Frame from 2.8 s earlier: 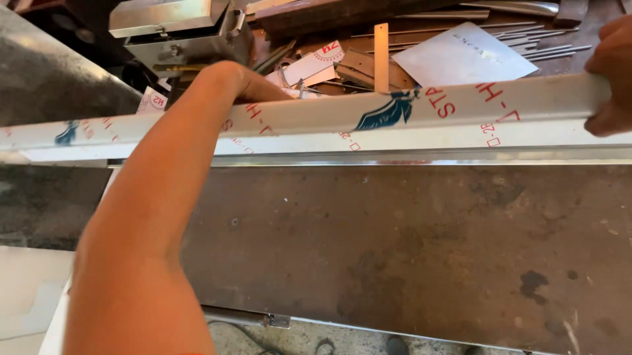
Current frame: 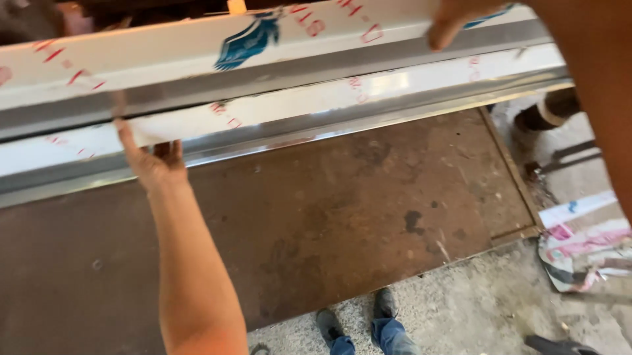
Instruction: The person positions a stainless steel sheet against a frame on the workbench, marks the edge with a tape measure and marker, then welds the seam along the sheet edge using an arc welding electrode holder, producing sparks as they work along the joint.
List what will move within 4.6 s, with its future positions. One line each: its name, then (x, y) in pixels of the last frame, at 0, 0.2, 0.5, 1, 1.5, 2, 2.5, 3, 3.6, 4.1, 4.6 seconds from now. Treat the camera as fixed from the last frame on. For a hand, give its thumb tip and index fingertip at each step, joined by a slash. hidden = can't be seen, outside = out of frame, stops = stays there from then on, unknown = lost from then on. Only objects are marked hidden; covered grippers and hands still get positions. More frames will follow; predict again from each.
long stainless steel panel with printed film: (296, 89) (298, 88) (315, 84) (277, 96) (292, 98) (303, 145) (316, 208) (315, 211) (306, 192) (308, 201) (308, 201)
yellow and black tape measure: hidden hidden hidden hidden hidden hidden hidden hidden (416, 236) (420, 250) (416, 254)
left hand: (117, 127)/(133, 119) (105, 124)/(104, 106) (106, 124)/(116, 105) (124, 141)/(139, 137) (157, 137)/(171, 122) (207, 171)/(212, 156) (243, 281)/(265, 266) (272, 302)/(273, 301) (266, 282)/(274, 302) (203, 214)/(170, 208) (299, 204)/(269, 185)

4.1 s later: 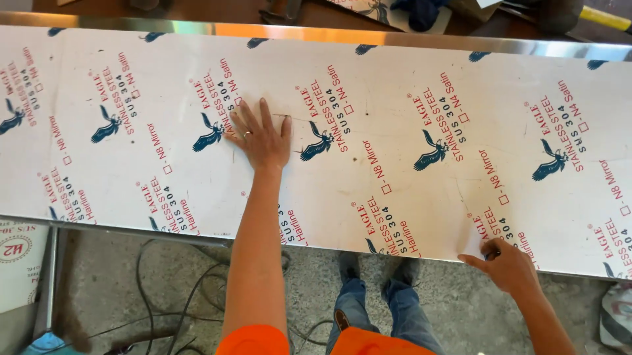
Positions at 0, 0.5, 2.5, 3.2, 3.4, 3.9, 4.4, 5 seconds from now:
left hand: (288, 119)/(260, 100) (387, 149)/(365, 116) (288, 112)/(263, 85) (289, 108)/(264, 78) (287, 106)/(262, 77) (268, 114)/(247, 85) (224, 126)/(194, 105) (277, 149)/(259, 108)
right hand: (462, 260)/(487, 254) (461, 260)/(479, 257) (495, 229)/(513, 242) (447, 190)/(503, 161) (443, 194)/(499, 162) (433, 190)/(473, 151) unknown

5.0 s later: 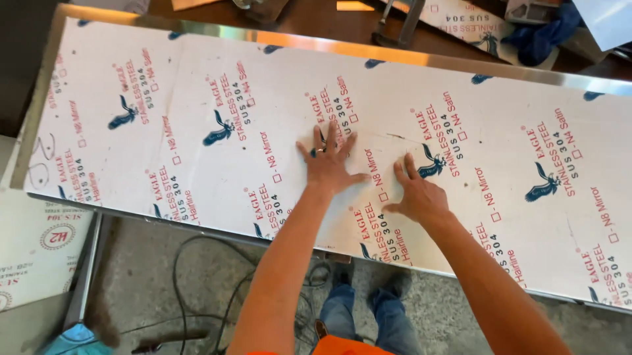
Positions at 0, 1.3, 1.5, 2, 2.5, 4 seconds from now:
long stainless steel panel with printed film: (484, 182) (522, 184) (549, 183) (324, 156) stops
yellow and black tape measure: hidden (522, 291) (527, 305) (521, 295) (513, 283) hidden
left hand: (363, 178)/(344, 132) (344, 223)/(353, 216) (350, 214)/(357, 213) (500, 302)/(501, 297) (539, 281)/(507, 253) unknown
right hand: (384, 214)/(398, 160) (540, 268)/(522, 269) (545, 280)/(524, 277) (490, 307)/(490, 289) outside outside

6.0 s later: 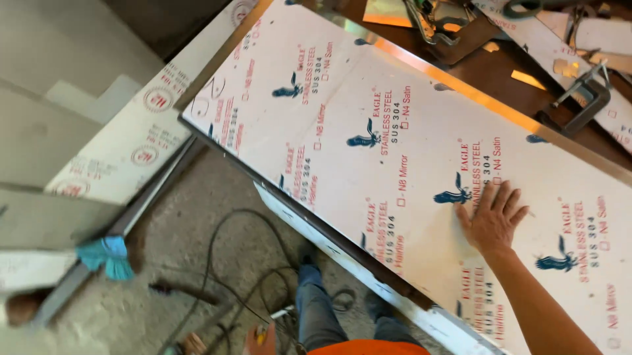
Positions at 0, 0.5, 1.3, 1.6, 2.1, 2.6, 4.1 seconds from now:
yellow and black tape measure: (261, 334) (275, 128) (282, 127) (277, 131) (275, 137) (272, 146) outside
left hand: (274, 326)/(261, 324) (283, 124)/(275, 117) (286, 122)/(279, 121) (283, 124)/(275, 121) (279, 131)/(272, 127) (278, 134)/(274, 128) outside
right hand: (454, 205)/(492, 181) (445, 208)/(494, 203) (445, 227)/(491, 226) (454, 193)/(506, 194) (434, 183)/(480, 178) (308, 139)/(332, 112) outside

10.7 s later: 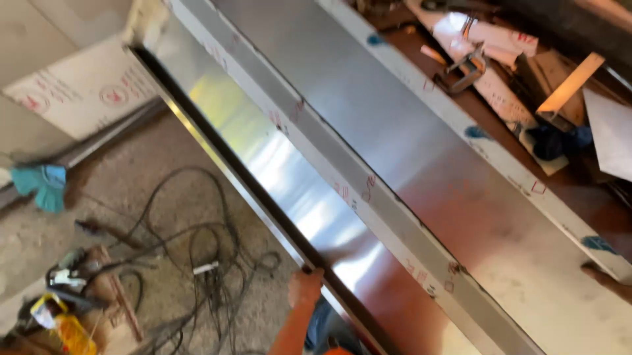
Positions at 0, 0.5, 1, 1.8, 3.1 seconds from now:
long stainless steel panel with printed film: (425, 232) (437, 259) (465, 307) (488, 274) (461, 263)
left hand: (321, 263)/(314, 270) (326, 259)/(309, 267) (322, 252)/(313, 266) (346, 239)/(333, 260) (319, 226)/(319, 237)

